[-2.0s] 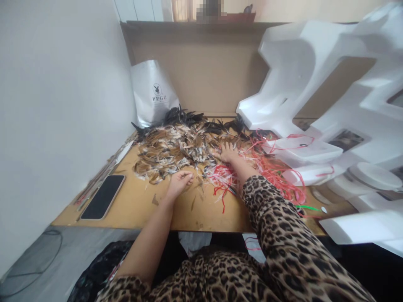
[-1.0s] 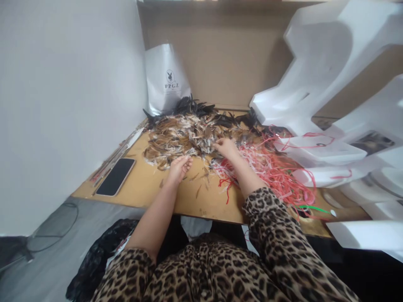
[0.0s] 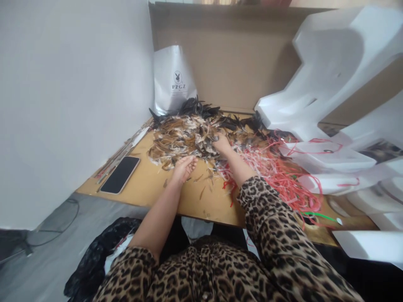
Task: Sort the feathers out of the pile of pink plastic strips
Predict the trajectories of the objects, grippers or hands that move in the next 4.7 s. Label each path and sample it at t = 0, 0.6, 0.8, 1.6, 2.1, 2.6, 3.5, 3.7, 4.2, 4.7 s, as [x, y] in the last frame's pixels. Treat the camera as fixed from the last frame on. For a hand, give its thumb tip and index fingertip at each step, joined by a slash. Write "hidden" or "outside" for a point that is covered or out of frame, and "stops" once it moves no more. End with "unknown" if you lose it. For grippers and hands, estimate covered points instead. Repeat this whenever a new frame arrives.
small bunch of brown feathers: hidden hidden [213, 145] [199, 151] [179, 153] [184, 154] [191, 153] [194, 154] [199, 161] [194, 156]
left hand: [194, 158]/[195, 157] [193, 157]/[193, 153] [193, 158]/[194, 153] [200, 166]/[199, 155] [182, 158]/[181, 150] [187, 155]/[188, 155] [188, 155]/[189, 154] [191, 156]/[194, 159] [199, 165]/[199, 167] [193, 159]/[193, 159]
right hand: [213, 143]/[212, 137] [201, 154]/[202, 139] [210, 150]/[212, 139] [203, 155]/[201, 146] [216, 146]/[214, 141] [220, 144]/[219, 140] [201, 157]/[200, 157] [207, 154]/[204, 152] [203, 159]/[199, 156] [203, 164]/[201, 162]

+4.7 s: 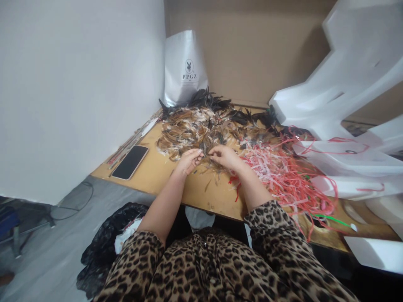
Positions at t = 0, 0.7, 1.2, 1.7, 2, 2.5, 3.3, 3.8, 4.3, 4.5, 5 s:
small bunch of brown feathers: [202, 148] [200, 146] [206, 148] [205, 148] [205, 147] [194, 141] [198, 142] [199, 142] [200, 142] [202, 143] [203, 145]
right hand: [211, 157]/[209, 155] [219, 141]/[222, 145] [210, 146]/[213, 150] [209, 146]/[211, 152] [206, 149]/[209, 151] [211, 148]/[212, 149] [219, 140]/[218, 140] [207, 148]/[205, 149] [207, 151]/[207, 153] [209, 149]/[208, 150] [206, 151]/[206, 153]

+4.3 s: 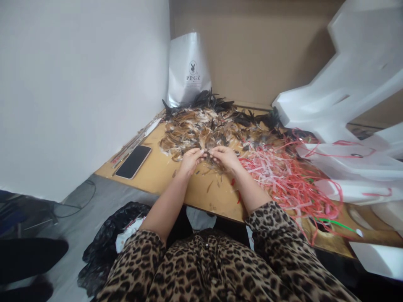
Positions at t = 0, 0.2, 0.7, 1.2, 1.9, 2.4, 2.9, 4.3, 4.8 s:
small bunch of brown feathers: [203, 143] [205, 144] [205, 146] [206, 147] [207, 149] [205, 149] [209, 148] [215, 151] [215, 150]
left hand: [205, 151]/[203, 151] [206, 153]/[205, 153] [207, 153]/[206, 153] [210, 155]/[209, 155] [210, 156]/[209, 157] [208, 156]/[206, 155] [211, 157]/[210, 155] [218, 157]/[217, 157] [216, 156]/[214, 156]
right hand: [210, 152]/[210, 154] [212, 150]/[211, 151] [208, 152]/[209, 154] [209, 152]/[211, 154] [214, 153]/[216, 154] [219, 164]/[218, 165] [223, 152]/[225, 152] [218, 154]/[220, 156] [219, 155]/[221, 156]

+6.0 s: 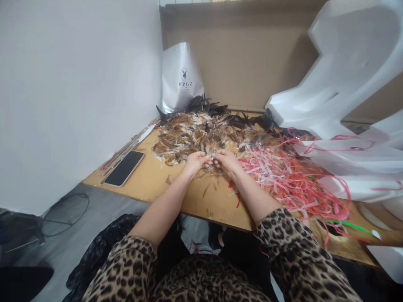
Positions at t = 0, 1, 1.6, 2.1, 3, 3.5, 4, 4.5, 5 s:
small bunch of brown feathers: [210, 151] [208, 149] [209, 150] [210, 151] [206, 149] [209, 149] [200, 141] stops
left hand: [212, 156]/[207, 156] [211, 156]/[209, 157] [213, 158]/[211, 159] [214, 159]/[212, 160] [210, 155]/[209, 157] [212, 157]/[211, 159] [203, 150]/[203, 150] stops

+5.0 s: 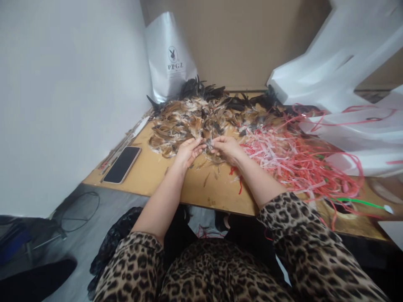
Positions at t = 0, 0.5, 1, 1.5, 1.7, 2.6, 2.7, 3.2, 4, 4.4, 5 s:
small bunch of brown feathers: [196, 130] [196, 129] [197, 129] [204, 135] [203, 135] [197, 130] [196, 130] [197, 131] [203, 136] [198, 132] [195, 130]
left hand: [201, 140]/[201, 140] [200, 139]/[201, 139] [202, 140]/[202, 140] [207, 143]/[207, 143] [207, 144]/[207, 144] [201, 140]/[201, 140] [200, 140]/[200, 140] [201, 141]/[202, 141] [208, 146]/[208, 146] [204, 142]/[203, 143] [199, 139]/[200, 139]
right hand: [210, 143]/[212, 143] [212, 141]/[215, 141] [212, 140]/[213, 141] [208, 141]/[210, 141] [208, 142]/[210, 141] [214, 137]/[216, 138] [215, 137]/[216, 138] [206, 152]/[209, 153] [209, 139]/[211, 141] [214, 132]/[213, 138] [210, 143]/[208, 142]

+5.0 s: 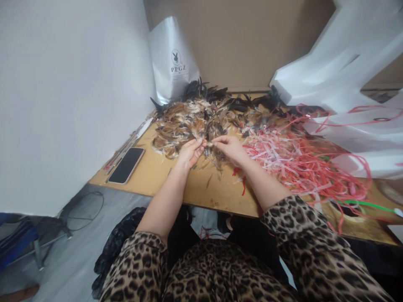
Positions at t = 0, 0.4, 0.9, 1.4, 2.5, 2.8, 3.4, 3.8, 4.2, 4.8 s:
small bunch of brown feathers: [198, 131] [200, 131] [205, 136] [206, 137] [198, 131] [199, 133] [205, 137] [206, 138] [200, 133] [201, 135]
left hand: [203, 140]/[203, 140] [202, 140]/[203, 139] [209, 145]/[210, 145] [210, 146]/[210, 146] [203, 140]/[202, 141] [204, 141]/[204, 142] [210, 145]/[210, 146] [211, 146]/[209, 148] [206, 141]/[204, 145] [204, 143]/[205, 143]
right hand: [213, 144]/[212, 143] [212, 144]/[212, 146] [211, 142]/[212, 141] [212, 141]/[213, 141] [213, 161]/[214, 164] [214, 141]/[216, 143] [213, 142]/[216, 143] [211, 143]/[214, 144] [215, 160]/[215, 162] [218, 143]/[216, 143]

